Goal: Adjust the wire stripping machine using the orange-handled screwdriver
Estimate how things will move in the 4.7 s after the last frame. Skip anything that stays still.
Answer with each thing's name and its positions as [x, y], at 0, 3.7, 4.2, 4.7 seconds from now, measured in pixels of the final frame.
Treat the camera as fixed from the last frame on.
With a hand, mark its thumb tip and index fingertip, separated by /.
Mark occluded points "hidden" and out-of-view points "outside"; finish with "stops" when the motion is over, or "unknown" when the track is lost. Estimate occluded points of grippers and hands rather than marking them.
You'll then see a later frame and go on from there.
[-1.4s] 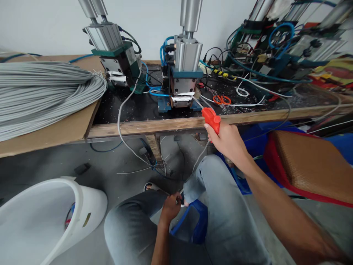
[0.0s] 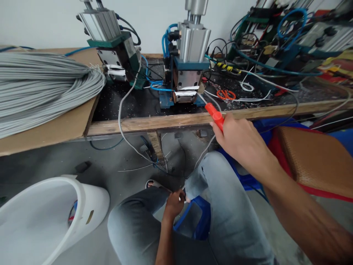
orange-handled screwdriver: [213, 113] [205, 115] [204, 116] [201, 118]
right hand: [211, 123]/[218, 125] [206, 124]/[211, 127] [205, 124]/[209, 128] [204, 126]/[206, 128]

